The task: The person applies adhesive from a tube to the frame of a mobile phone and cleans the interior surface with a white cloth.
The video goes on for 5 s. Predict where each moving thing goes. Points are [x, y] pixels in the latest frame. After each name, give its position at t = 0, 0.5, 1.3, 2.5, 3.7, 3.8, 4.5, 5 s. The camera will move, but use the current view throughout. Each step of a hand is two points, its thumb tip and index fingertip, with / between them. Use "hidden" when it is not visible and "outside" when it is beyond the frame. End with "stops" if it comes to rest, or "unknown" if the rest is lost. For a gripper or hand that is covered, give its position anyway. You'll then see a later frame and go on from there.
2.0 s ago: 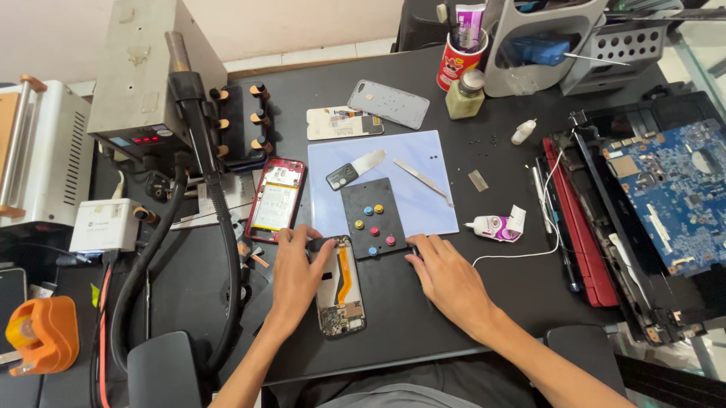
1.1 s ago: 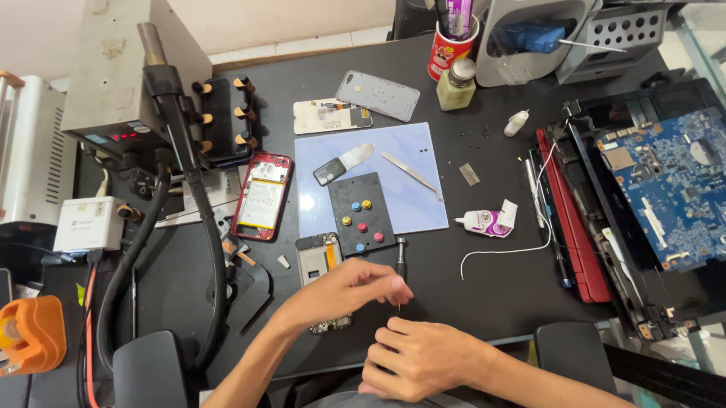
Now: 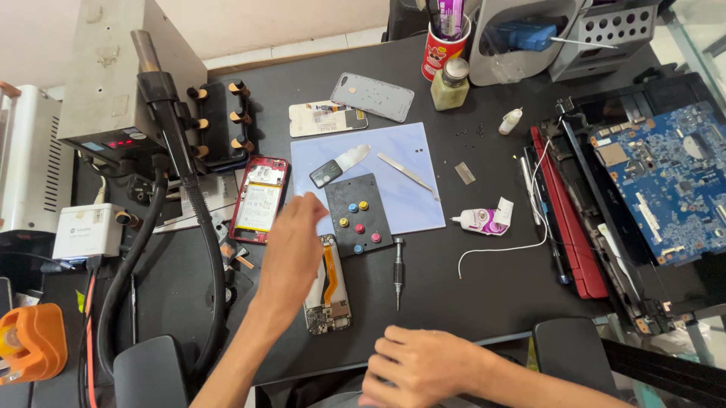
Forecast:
white and purple glue tube: [485, 220] [485, 220] [395, 271] [353, 322] [341, 335] [341, 330] [389, 310] [389, 314]
white glue cap with pin: [456, 220] [456, 220] [379, 267] [339, 333] [321, 350] [326, 344] [363, 335] [372, 307]
left hand: [307, 227]/[315, 214] [210, 178]/[207, 186] [379, 279]/[376, 250] [372, 276]/[382, 255] [374, 259]/[367, 262] [366, 243]/[355, 254] [377, 260]/[388, 231] [422, 321]/[409, 298]
right hand: [366, 398]/[386, 377] [463, 238]/[470, 203] [400, 286]/[400, 251] [373, 325]/[356, 304] [356, 341]/[341, 326] [357, 334]/[349, 317] [388, 324]/[375, 309] [388, 341]/[378, 320]

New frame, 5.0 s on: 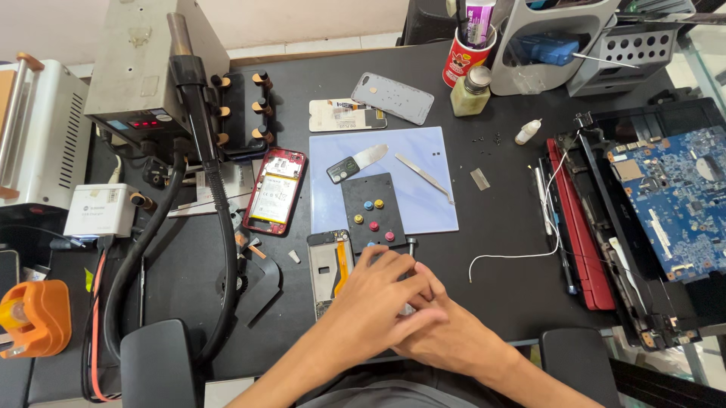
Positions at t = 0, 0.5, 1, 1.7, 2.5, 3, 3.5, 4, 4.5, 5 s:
white and purple glue tube: [408, 309] [416, 288] [425, 266] [408, 267] [235, 250] [331, 269] [385, 264] [373, 283] stops
white glue cap with pin: [389, 302] [400, 274] [410, 247] [424, 239] [425, 234] [426, 230] [459, 243] [446, 267] stops
left hand: [441, 318]/[428, 295] [428, 283]/[420, 280] [374, 233]/[363, 244] [402, 305]/[407, 259] [235, 244]/[249, 235] [351, 273]/[352, 244] [405, 282]/[398, 239] [391, 298]/[383, 251] stops
right hand: [398, 338]/[388, 318] [397, 326]/[394, 301] [412, 278]/[423, 251] [411, 266]/[424, 260] [278, 270]/[279, 256] [425, 244]/[420, 224] [467, 244]/[454, 241] [452, 267]/[443, 260] stops

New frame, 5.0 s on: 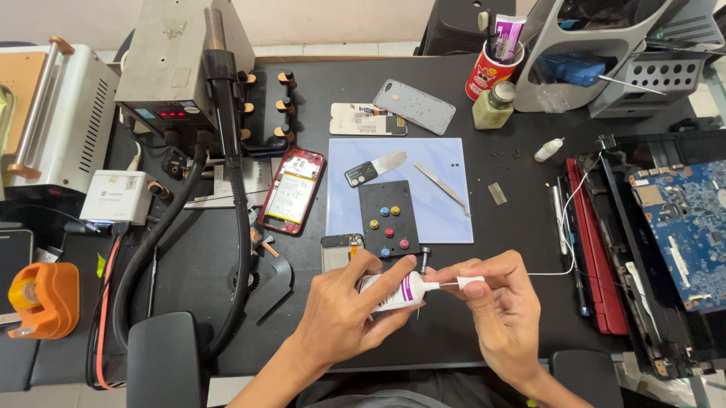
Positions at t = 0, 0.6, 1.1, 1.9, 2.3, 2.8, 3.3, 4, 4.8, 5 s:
white and purple glue tube: [397, 291] [396, 291] [396, 294] [392, 292] [391, 287] [382, 277] [390, 284] [399, 289] [516, 229] [516, 229]
white glue cap with pin: [471, 281] [470, 282] [469, 284] [463, 282] [415, 284] [410, 274] [414, 283] [418, 289] [486, 242] [486, 242]
phone frame with orange flex cable: [340, 255] [340, 255] [340, 255] [340, 255] [340, 255] [340, 255] [340, 255] [340, 255] [340, 255] [332, 283]
left hand: [412, 308]/[410, 259] [412, 308]/[411, 259] [411, 310]/[412, 261] [411, 309]/[410, 261] [397, 301]/[399, 263] [390, 297]/[387, 262] [396, 303]/[393, 273] [404, 310]/[398, 278] [321, 240]/[320, 231] [323, 240]/[326, 222]
right hand: [476, 283]/[469, 276] [475, 282]/[471, 277] [474, 285]/[470, 279] [463, 284]/[462, 276] [418, 272]/[418, 286] [408, 285]/[411, 273] [412, 293]/[415, 288] [421, 294]/[422, 292] [442, 290]/[432, 281] [363, 342]/[361, 310]

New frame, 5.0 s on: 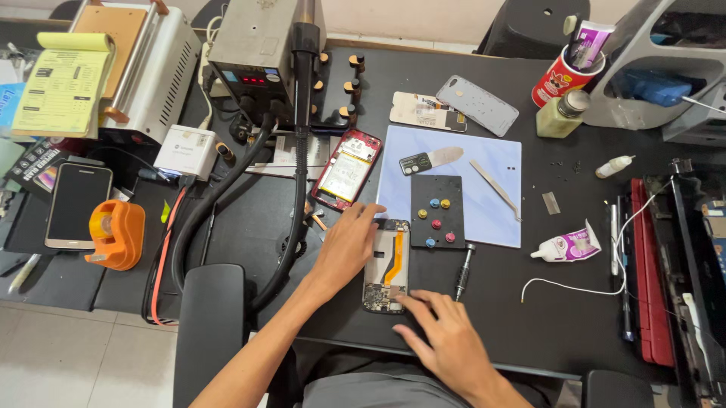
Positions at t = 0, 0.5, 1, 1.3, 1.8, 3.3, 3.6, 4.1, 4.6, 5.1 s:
phone frame with orange flex cable: [386, 266] [379, 266] [372, 176] [362, 202] [389, 219] [369, 219] [368, 229] [359, 238] [355, 240] [347, 235]
white phone battery with yellow edges: [345, 176] [345, 176] [345, 176] [345, 176] [345, 176] [426, 187] [408, 185] [400, 186] stops
left hand: [376, 226]/[381, 209] [377, 230]/[378, 229] [345, 212]/[356, 185] [372, 255]/[384, 216] [385, 278]/[409, 232] [360, 217]/[374, 207] [365, 222]/[379, 220] [365, 236]/[375, 225] [363, 240]/[372, 226] [362, 223]/[366, 219]
right hand: [401, 330]/[404, 299] [400, 315]/[405, 280] [418, 204]/[419, 191] [374, 173]/[369, 154] [368, 158]/[373, 153] [437, 173]/[433, 160] [418, 173]/[421, 161] [370, 165]/[368, 152] [338, 166]/[326, 149] [350, 161]/[348, 156]

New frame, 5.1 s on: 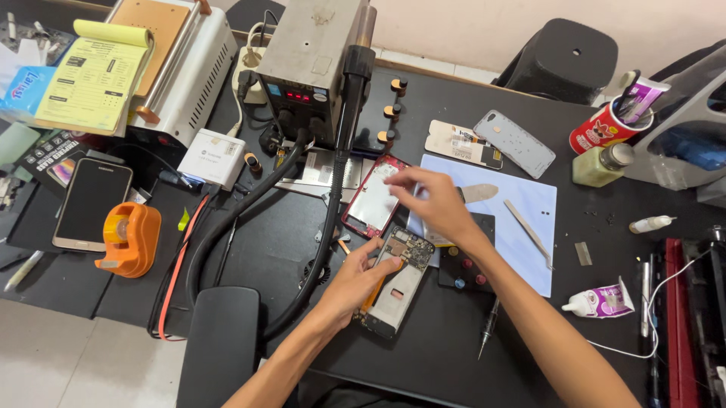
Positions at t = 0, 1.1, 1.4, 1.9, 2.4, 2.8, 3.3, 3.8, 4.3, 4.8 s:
phone frame with orange flex cable: [396, 283] [416, 310] [415, 317] [413, 323] [414, 324] [413, 324] [412, 323] [415, 321] stops
left hand: [399, 262]/[402, 256] [425, 293]/[432, 276] [427, 288]/[427, 285] [428, 292]/[423, 292] [430, 294]/[430, 292] [430, 296]/[431, 293] [428, 293]/[426, 292] [431, 296]/[428, 293] [432, 304]/[429, 290] [431, 303]/[430, 291]
right hand: [392, 195]/[389, 187] [465, 273]/[458, 269] [459, 280]/[456, 273] [451, 286]/[448, 277] [447, 286]/[448, 283] [448, 293]/[438, 284] [443, 291]/[438, 283] stops

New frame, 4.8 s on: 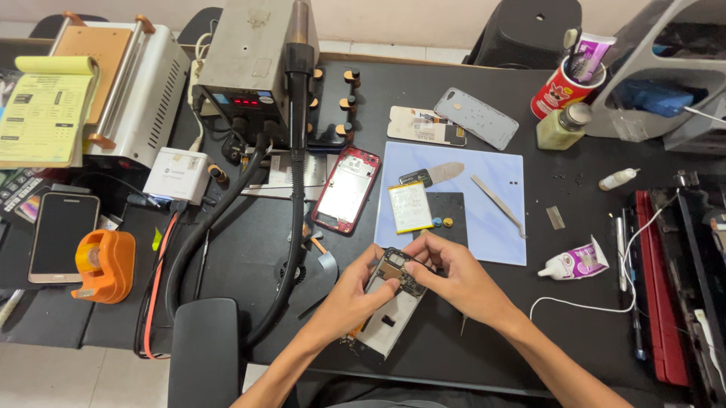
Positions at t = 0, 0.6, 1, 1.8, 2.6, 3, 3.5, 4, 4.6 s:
phone frame with orange flex cable: [389, 304] [393, 304] [393, 303] [395, 305] [393, 307] [394, 302] [403, 306] [426, 312] [426, 316]
precision screwdriver: [464, 324] [464, 324] [464, 324] [464, 324] [464, 324] [487, 297] [572, 235] [555, 200] [546, 214]
left hand: [398, 284]/[397, 272] [401, 284]/[403, 266] [400, 282]/[399, 267] [401, 285]/[398, 273] [394, 277]/[391, 270] [395, 274]/[393, 269] [402, 276]/[406, 269] [424, 285]/[422, 239] [424, 301]/[409, 307]
right hand: [408, 270]/[404, 262] [411, 268]/[407, 260] [418, 253]/[402, 255] [411, 263]/[402, 251] [453, 287]/[443, 259] [471, 322]/[474, 309] [547, 253]/[547, 243] [540, 219]/[541, 208] [476, 306]/[465, 289]

